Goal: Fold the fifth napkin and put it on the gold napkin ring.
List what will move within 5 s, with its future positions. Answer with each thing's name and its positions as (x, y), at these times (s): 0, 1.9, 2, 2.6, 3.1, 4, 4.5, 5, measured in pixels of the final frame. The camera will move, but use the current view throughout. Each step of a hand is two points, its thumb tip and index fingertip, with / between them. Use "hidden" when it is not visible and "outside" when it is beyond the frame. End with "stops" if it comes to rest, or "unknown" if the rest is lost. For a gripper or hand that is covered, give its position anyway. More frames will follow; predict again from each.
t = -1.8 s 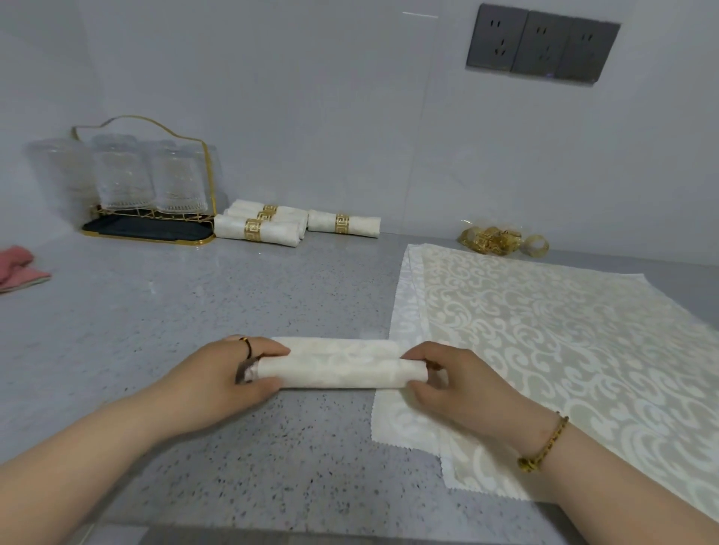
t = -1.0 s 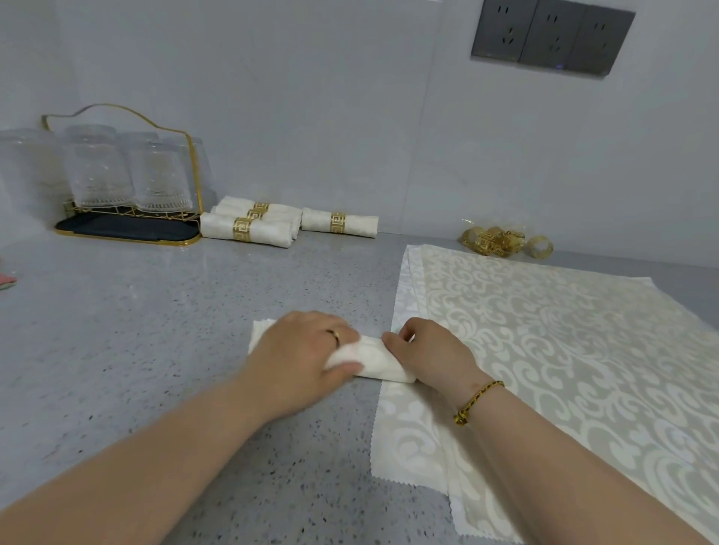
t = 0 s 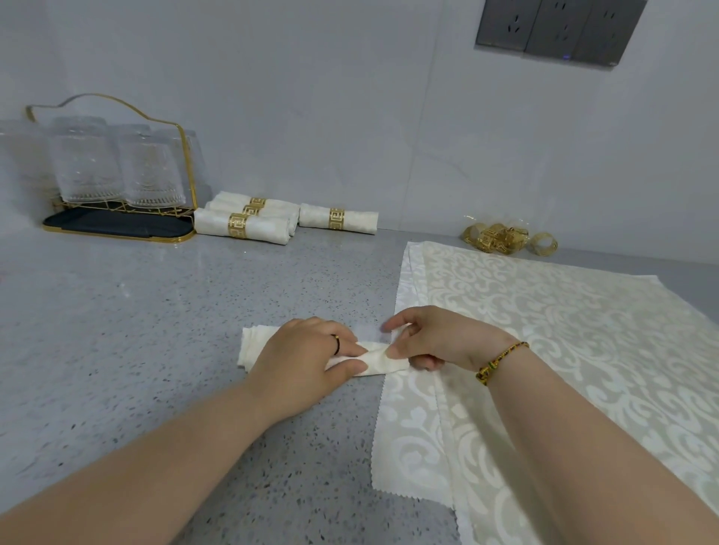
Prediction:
cream patterned napkin: (331, 354) (318, 296) (318, 296) (304, 301) (325, 313) (364, 320) (358, 319) (342, 328)
gold napkin ring: hidden hidden hidden (472, 243) (419, 317) (398, 310) (391, 317) (389, 329)
left hand: (375, 360)/(377, 337) (350, 291)/(349, 285) (349, 295)/(348, 286) (350, 288)/(346, 283) (366, 300)/(361, 295) (395, 323)/(398, 312) (393, 320)/(386, 313) (420, 350)/(414, 285)
right hand: (383, 357)/(380, 344) (474, 238)/(484, 242) (471, 237)/(477, 245) (478, 245)/(479, 249) (421, 311)/(421, 314) (401, 310)/(416, 287) (397, 314)/(406, 301) (398, 316)/(409, 314)

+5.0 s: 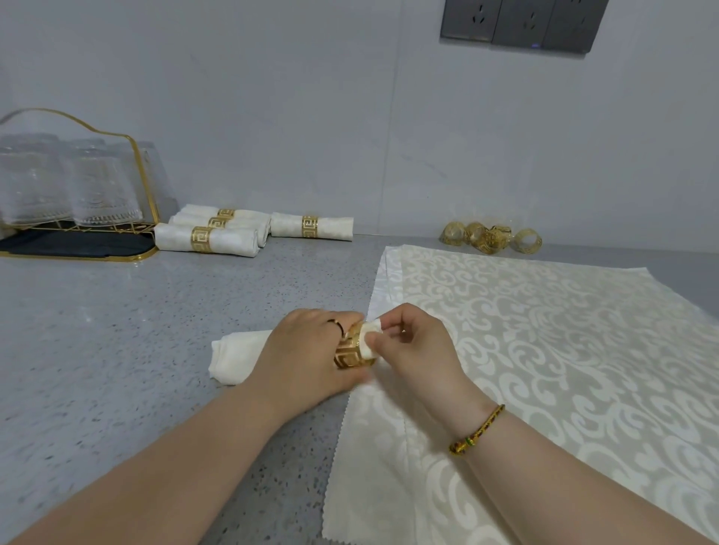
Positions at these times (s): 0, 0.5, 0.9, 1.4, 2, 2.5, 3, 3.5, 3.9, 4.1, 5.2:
cream patterned napkin: (298, 348) (301, 346) (320, 342) (321, 346) (353, 342) (354, 358) (349, 362) (359, 359) (365, 360) (365, 361) (357, 358)
gold napkin ring: (352, 346) (343, 340) (344, 340) (339, 344) (337, 347) (358, 358) (366, 361) (365, 359) (358, 361) (356, 361) (346, 359)
left hand: (386, 368)/(378, 295) (375, 347)/(362, 320) (376, 347)/(358, 328) (362, 354)/(354, 334) (358, 362)/(347, 342) (349, 393)/(349, 317) (319, 387)/(330, 341) (302, 387)/(320, 338) (374, 382)/(372, 305) (380, 367)/(378, 324) (367, 369)/(365, 327)
right hand: (362, 331)/(371, 328) (370, 299)/(374, 316) (378, 326)/(377, 320) (381, 322)/(376, 321) (404, 322)/(397, 316) (387, 357)/(374, 328) (351, 363)/(345, 326) (419, 381)/(404, 337) (408, 383)/(395, 341) (409, 383)/(396, 348) (385, 361)/(374, 338)

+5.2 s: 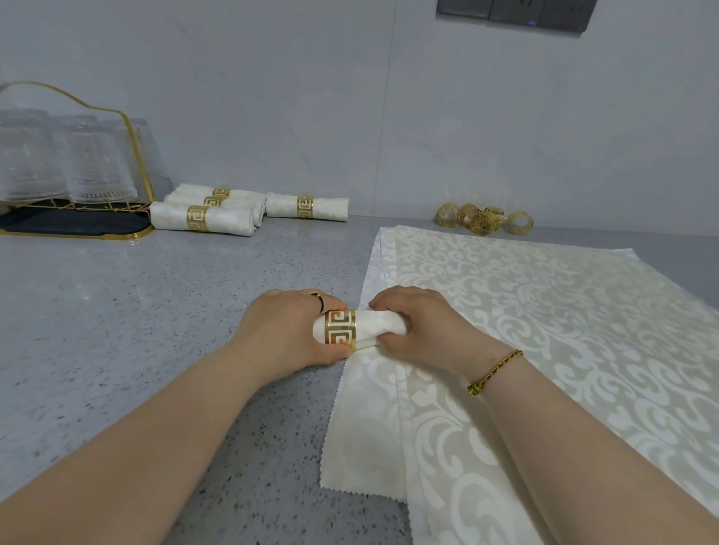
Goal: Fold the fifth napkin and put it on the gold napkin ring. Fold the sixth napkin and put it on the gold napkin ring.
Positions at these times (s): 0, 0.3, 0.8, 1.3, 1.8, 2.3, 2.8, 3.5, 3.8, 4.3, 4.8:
cream patterned napkin: (351, 328) (350, 328) (345, 330) (326, 288) (296, 223) (301, 214) stops
gold napkin ring: (340, 329) (340, 329) (340, 330) (334, 287) (300, 223) (305, 214) stops
cream patterned napkin: (550, 326) (550, 326) (550, 326) (550, 326) (550, 326) (550, 326) (550, 326) (550, 326) (550, 326) (550, 326) (617, 365)
left hand: (361, 339)/(359, 301) (362, 338)/(358, 299) (348, 352)/(342, 278) (251, 279)/(250, 251) (209, 273)/(243, 262) (207, 273)/(248, 265) (208, 273)/(244, 267) (242, 280)/(252, 282) (386, 427)/(401, 383) (462, 531)/(478, 516) (450, 470)/(455, 481)
right hand: (378, 333)/(367, 312) (375, 343)/(364, 306) (365, 346)/(360, 282) (328, 293)/(324, 261) (301, 224)/(303, 213) (305, 216)/(305, 198) (299, 223)/(306, 190) (391, 347)/(396, 300) (437, 354)/(433, 322) (453, 355)/(442, 334) (433, 351)/(431, 333)

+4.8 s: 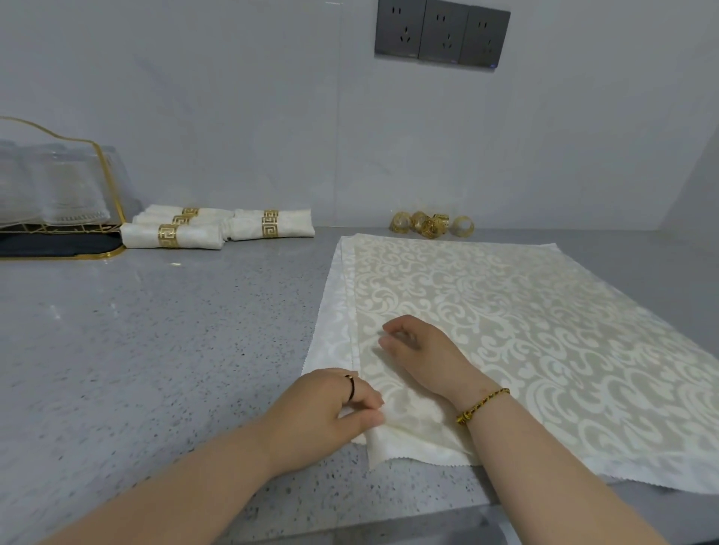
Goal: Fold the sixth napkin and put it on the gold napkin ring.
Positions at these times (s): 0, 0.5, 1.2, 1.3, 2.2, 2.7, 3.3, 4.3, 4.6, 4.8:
cream patterned napkin: (502, 320) (500, 323) (343, 359) (339, 354) (334, 324) (324, 325) stops
left hand: (390, 414)/(394, 421) (333, 347)/(329, 362) (70, 351)/(63, 356) (65, 354)/(62, 359) (220, 292)/(217, 268) (286, 376)/(309, 327) (267, 365)/(256, 322) (282, 328)/(276, 295) (255, 324)/(277, 292) (284, 327)/(277, 293)
right hand: (379, 329)/(379, 317) (417, 421)/(398, 410) (520, 393)/(555, 400) (513, 374)/(533, 377) (458, 301)/(459, 304) (472, 311)/(477, 298) (357, 364)/(374, 329) (378, 267)/(373, 255) (356, 257)/(345, 249) (356, 259)/(348, 260)

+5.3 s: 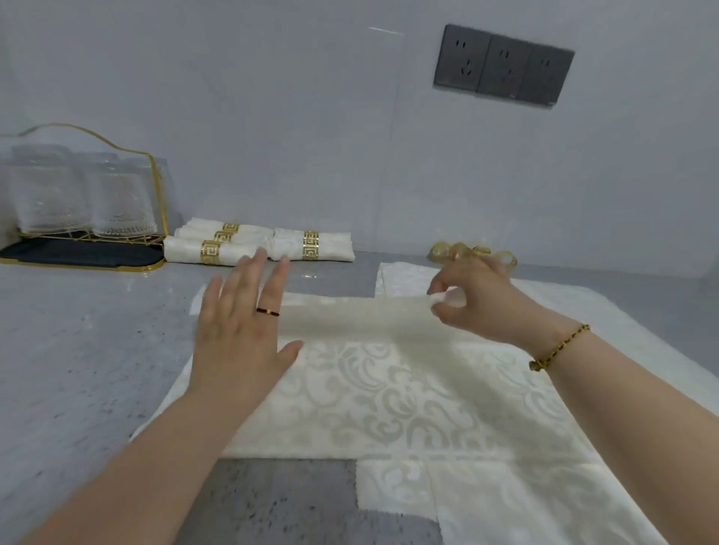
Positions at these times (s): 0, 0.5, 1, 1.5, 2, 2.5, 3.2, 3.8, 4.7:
cream patterned napkin: (376, 376) (391, 403) (393, 405) (380, 402) (385, 403) (392, 408) (391, 404) (392, 404) (316, 414)
left hand: (290, 362)/(277, 264) (243, 399)/(280, 358) (238, 426)/(267, 385) (329, 354)/(323, 326) (279, 394)/(270, 350) (261, 497)/(240, 378) (212, 349)/(208, 339) (230, 326)/(224, 330) (47, 345)/(50, 355)
right hand: (428, 296)/(426, 291) (482, 480)/(484, 476) (520, 444)/(493, 414) (369, 346)/(369, 322) (437, 376)/(448, 345) (335, 437)/(321, 404) (318, 467)/(311, 471) (311, 459)/(301, 458) (193, 470)/(198, 429)

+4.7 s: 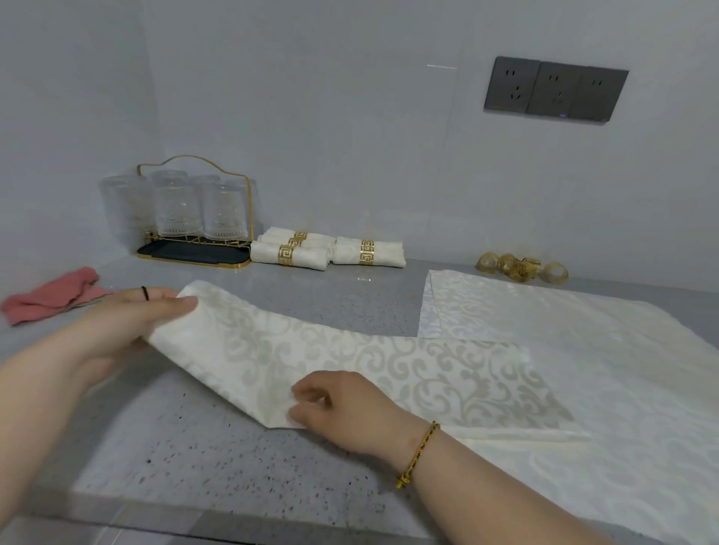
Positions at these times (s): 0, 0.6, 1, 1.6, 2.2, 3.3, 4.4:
cream patterned napkin: (371, 373) (425, 359) (450, 370) (450, 385) (453, 375) (391, 355) (403, 355)
left hand: (199, 304)/(203, 310) (452, 308)/(452, 313) (387, 313)/(395, 300) (396, 322)/(401, 327) (503, 437)/(506, 399) (346, 339)/(358, 324) (404, 405)/(393, 427)
right hand: (286, 397)/(286, 375) (436, 299)/(439, 306) (512, 342)/(521, 352) (526, 369)/(562, 376) (526, 368)/(530, 361) (535, 361)/(535, 372) (471, 353)/(469, 353)

